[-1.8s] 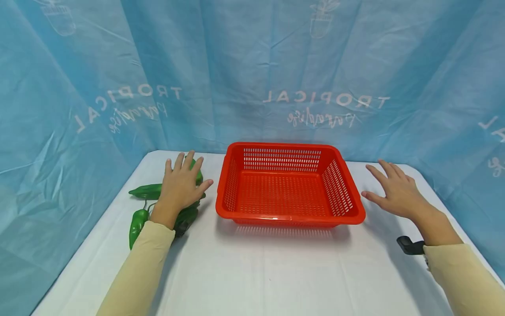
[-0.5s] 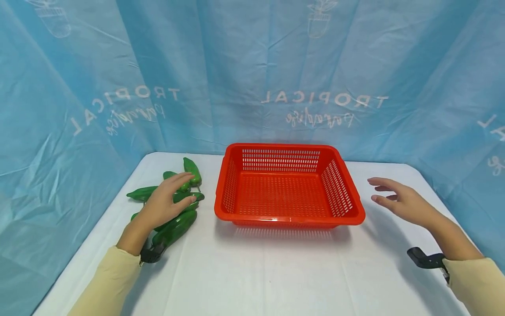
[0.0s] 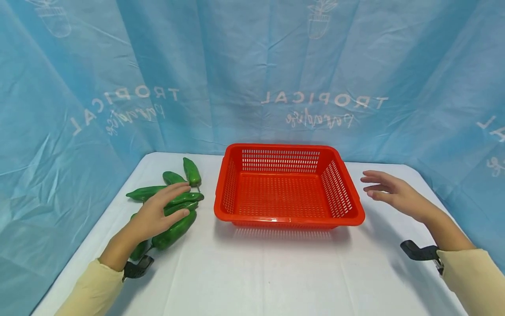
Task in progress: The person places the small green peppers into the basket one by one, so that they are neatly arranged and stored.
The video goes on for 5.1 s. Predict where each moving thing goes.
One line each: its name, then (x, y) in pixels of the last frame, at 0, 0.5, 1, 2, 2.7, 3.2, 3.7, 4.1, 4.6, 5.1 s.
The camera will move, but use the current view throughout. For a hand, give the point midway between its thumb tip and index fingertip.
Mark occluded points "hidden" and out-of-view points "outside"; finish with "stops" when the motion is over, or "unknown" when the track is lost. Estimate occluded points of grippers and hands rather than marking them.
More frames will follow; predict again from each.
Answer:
green pepper: (138, 241) (138, 241) (138, 241) (138, 241) (138, 241) (138, 241) (140, 235) (139, 224) (145, 216) (147, 220)
left hand: (190, 201) (189, 208) (185, 208) (165, 201) (157, 204) (143, 214) (136, 233) (137, 227) (142, 218) (144, 222)
right hand: (365, 184) (354, 175) (347, 180) (341, 179) stops

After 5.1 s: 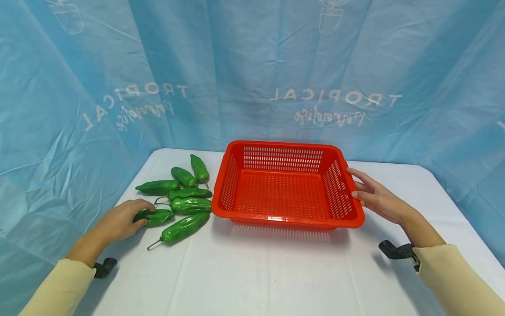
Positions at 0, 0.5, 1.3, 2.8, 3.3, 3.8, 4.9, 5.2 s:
green pepper: (153, 218) (156, 220) (157, 221) (184, 173) (213, 160) (247, 158) (290, 159) (292, 163)
left hand: (152, 218) (154, 219) (155, 223) (185, 173) (217, 157) (252, 156) (295, 156) (298, 159)

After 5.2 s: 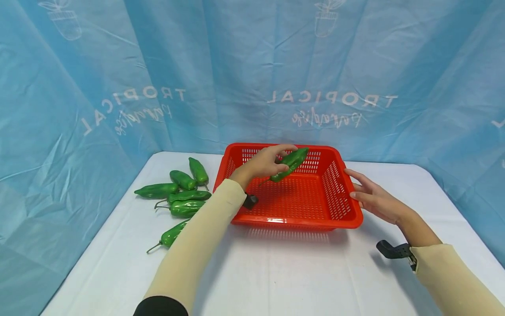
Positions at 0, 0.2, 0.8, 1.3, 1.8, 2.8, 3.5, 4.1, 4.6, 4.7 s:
green pepper: (290, 164) (291, 164) (294, 167) (298, 170) (304, 175) (302, 177) (266, 173) (260, 178) (263, 180) (267, 180)
left hand: (296, 160) (297, 160) (299, 162) (304, 165) (310, 169) (305, 171) (270, 167) (263, 173) (266, 176) (271, 175)

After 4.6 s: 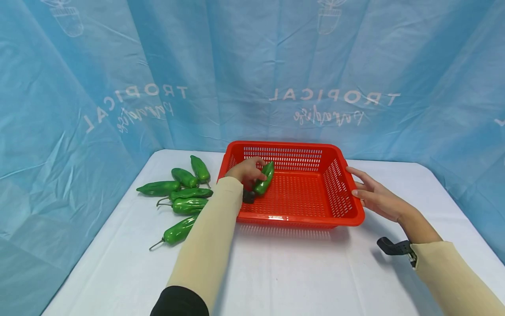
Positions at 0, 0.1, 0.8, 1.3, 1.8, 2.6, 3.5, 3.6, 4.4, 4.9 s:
green pepper: (264, 178) (269, 178) (308, 185) (311, 188) (306, 193) (307, 199) (306, 185) (305, 183) (303, 174) (303, 173)
left hand: (268, 174) (273, 174) (309, 178) (314, 183) (310, 186) (314, 195) (309, 186) (308, 185) (302, 175) (304, 170)

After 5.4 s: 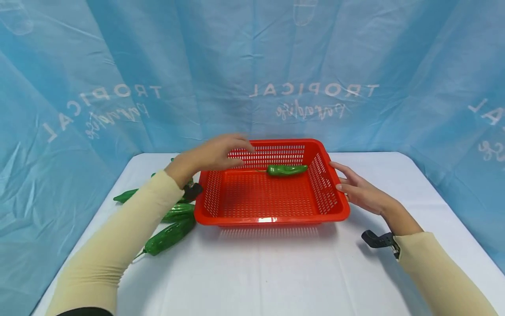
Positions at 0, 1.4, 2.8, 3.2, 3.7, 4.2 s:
green pepper: (169, 236) (169, 237) (170, 240) (164, 235) (154, 219) (167, 201)
left hand: (251, 160) (172, 236) (174, 243) (167, 235) (155, 221) (168, 204)

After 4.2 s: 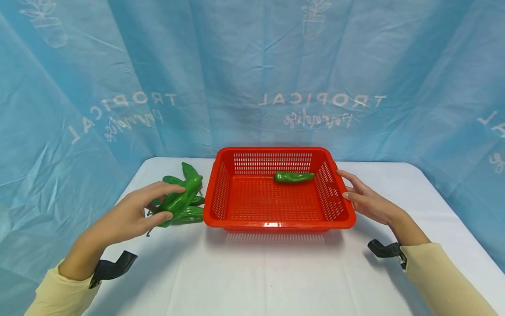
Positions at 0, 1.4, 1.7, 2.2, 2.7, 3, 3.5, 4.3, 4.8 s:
green pepper: (180, 200) (260, 167) (279, 171) (293, 177) (298, 178) (299, 182) (297, 188) stops
left hand: (180, 204) (264, 170) (282, 173) (294, 178) (302, 179) (302, 183) (300, 189) stops

